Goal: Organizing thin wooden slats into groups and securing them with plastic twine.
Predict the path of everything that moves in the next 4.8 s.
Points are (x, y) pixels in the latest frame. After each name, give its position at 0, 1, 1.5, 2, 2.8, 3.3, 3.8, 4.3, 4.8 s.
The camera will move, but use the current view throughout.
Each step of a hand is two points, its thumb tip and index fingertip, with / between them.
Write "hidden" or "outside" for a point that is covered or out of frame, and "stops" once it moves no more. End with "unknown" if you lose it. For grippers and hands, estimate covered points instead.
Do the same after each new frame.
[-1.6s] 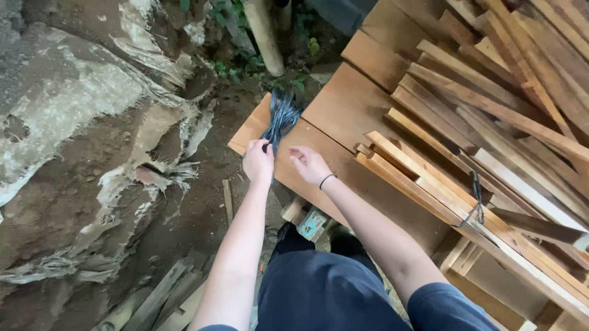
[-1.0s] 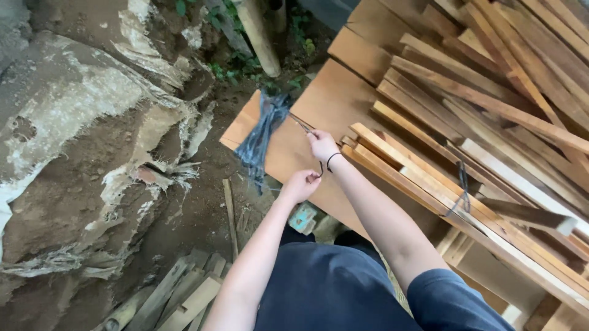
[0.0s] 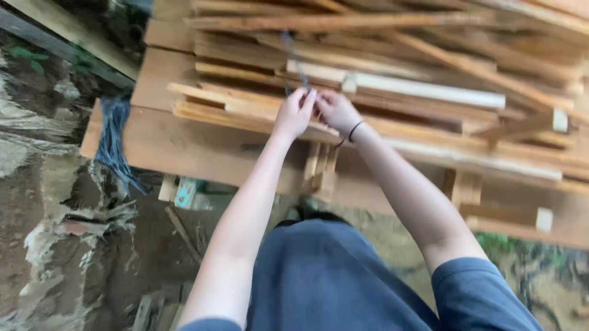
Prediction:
strand of dark plastic twine: (308, 97) (391, 175) (407, 227) (404, 221) (436, 149) (427, 157) (425, 157) (428, 146) (444, 142)
left hand: (315, 95)/(314, 97) (422, 124)/(416, 123) (419, 133)/(411, 135) (422, 147)/(410, 149) (435, 130)/(425, 141) (425, 134)/(426, 144) (426, 134)/(425, 143) (413, 128)/(414, 138) (443, 130)/(442, 139)
right hand: (317, 98)/(312, 102) (404, 186)/(399, 186) (417, 186)/(410, 189) (398, 194)/(393, 198) (450, 150)/(443, 162) (451, 104)/(431, 115) (453, 112)/(453, 117) (438, 151)/(437, 152) (442, 145)/(438, 144)

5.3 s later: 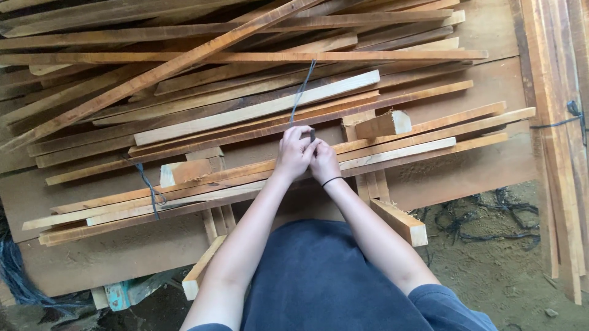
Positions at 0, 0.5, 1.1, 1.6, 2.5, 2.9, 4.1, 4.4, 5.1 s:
strand of dark plastic twine: (310, 138) (308, 143) (310, 142) (306, 145) (304, 150) (308, 164) (307, 152) (305, 145) (312, 149)
left hand: (316, 142)/(316, 142) (305, 132)/(308, 138) (307, 140)/(309, 139) (305, 143)/(306, 140) (302, 125)/(300, 132) (297, 120)/(303, 127) (291, 113)/(298, 124) (301, 119)/(314, 117) (307, 154)/(309, 149)
right hand: (312, 149)/(307, 145) (308, 144)/(305, 147) (310, 137)/(308, 142) (314, 148)/(308, 144) (310, 157)/(309, 161) (309, 173)/(310, 175) (305, 145)/(306, 148) (305, 149)/(303, 149) (309, 148)/(307, 150)

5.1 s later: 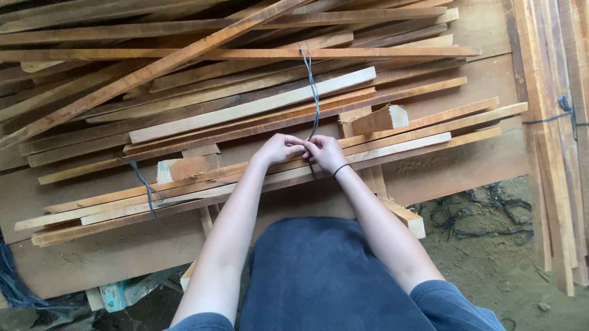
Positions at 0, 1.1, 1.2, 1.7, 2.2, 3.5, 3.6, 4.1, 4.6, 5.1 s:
bundle of wooden slats: (284, 169) (284, 169) (284, 169) (284, 169) (284, 169) (284, 169) (284, 169) (285, 177) (286, 173) (288, 188)
strand of dark plastic twine: (308, 145) (306, 150) (305, 150) (304, 148) (309, 157) (308, 157) (308, 157) (312, 164) (316, 171) (312, 202)
left hand: (304, 150)/(306, 145) (301, 150)/(302, 149) (301, 150)/(302, 149) (300, 150)/(301, 149) (298, 141)/(298, 140) (296, 136)/(294, 137) (284, 132)/(281, 137) (257, 153)/(247, 165) (250, 158)/(250, 163) (256, 186)/(252, 182)
right hand: (305, 143)/(303, 146) (309, 155)/(308, 153) (307, 155)/(307, 153) (309, 150)/(302, 148) (315, 161)/(315, 158) (317, 151)/(318, 146) (312, 136)/(315, 134) (295, 144)/(320, 151) (302, 148)/(317, 154) (309, 177)/(318, 167)

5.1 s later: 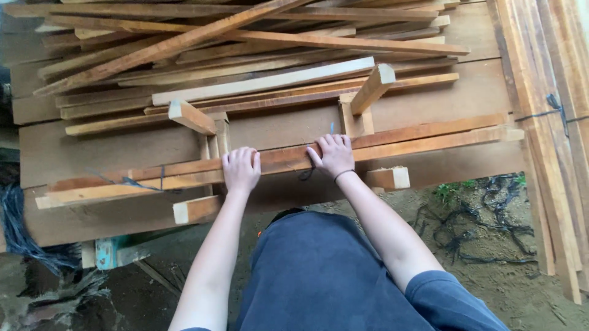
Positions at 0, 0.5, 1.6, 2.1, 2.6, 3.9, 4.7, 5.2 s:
bundle of wooden slats: (287, 160) (286, 160) (281, 164) (281, 159) (269, 137) (289, 142) (281, 150) (281, 164)
strand of dark plastic twine: (308, 172) (308, 172) (312, 167) (315, 150) (318, 131) (313, 141) (313, 146) (311, 153)
left hand: (257, 155)/(254, 153) (261, 152)/(254, 150) (241, 166)/(256, 184) (238, 158)/(251, 164) (232, 138)/(245, 142) (255, 125)/(248, 143) (246, 137)/(244, 143) (255, 157)/(251, 156)
right hand: (308, 150)/(317, 142) (308, 148)/(317, 140) (276, 137)/(285, 134) (279, 173)/(287, 145) (282, 154)/(280, 115) (307, 110)/(320, 125) (314, 127)/(324, 130) (317, 151)/(322, 146)

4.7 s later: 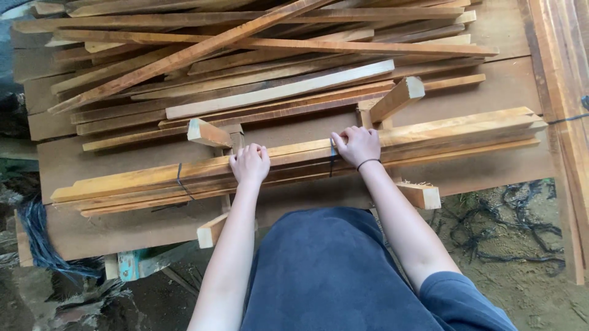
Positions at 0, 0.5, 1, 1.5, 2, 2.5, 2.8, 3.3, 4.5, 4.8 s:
bundle of wooden slats: (299, 161) (299, 176) (296, 176) (295, 183) (295, 184) (293, 155) (301, 156) (296, 157) (286, 151) (288, 156)
strand of dark plastic twine: (332, 156) (330, 164) (332, 173) (335, 181) (335, 187) (321, 139) (318, 145) (318, 146) (323, 138) (327, 142)
left hand: (263, 149)/(260, 153) (273, 170)/(268, 167) (266, 182)/(277, 196) (253, 171)/(270, 191) (260, 180)/(271, 190) (257, 159)/(269, 163) (262, 149)/(274, 160) (259, 152)/(270, 163) (222, 165)/(240, 158) (205, 181)/(226, 170)
right hand: (333, 137)/(342, 139) (336, 162)/(342, 156) (304, 156)/(313, 147) (298, 170)/(321, 170) (307, 193)/(322, 167) (315, 169)/(324, 128) (316, 173)/(319, 133) (312, 170)/(316, 134) (298, 120)/(322, 129) (303, 131)/(326, 136)

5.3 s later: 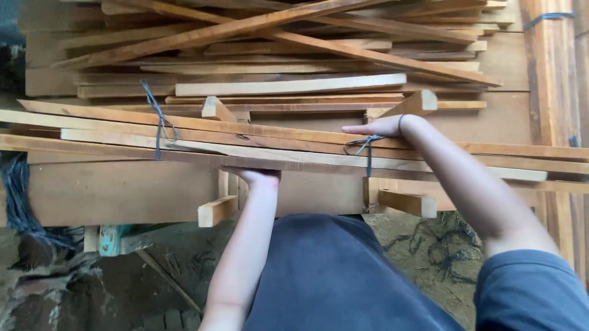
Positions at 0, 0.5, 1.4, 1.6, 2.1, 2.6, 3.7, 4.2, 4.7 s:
bundle of wooden slats: (299, 151) (355, 144) (539, 118) (549, 118) (578, 97) (556, 103) (557, 106) (556, 112) (552, 114)
strand of dark plastic twine: (367, 145) (453, 162) (578, 200) (581, 194) outside (563, 154) (557, 149) (552, 148) (547, 150)
left hand: (208, 180)/(227, 165) (252, 165)/(266, 150) (518, 89)/(490, 92) (576, 60)/(536, 67) outside/(556, 49) (585, 68)/(528, 70) (575, 88)/(517, 72) (558, 89)/(519, 72) (557, 91)/(522, 69)
right hand: (344, 132)/(362, 135) (445, 144)/(442, 148) (573, 186)/(548, 183) (561, 180)/(537, 194) outside/(568, 161) outside (543, 166)/outside (547, 168)/outside (539, 170)/(583, 141)

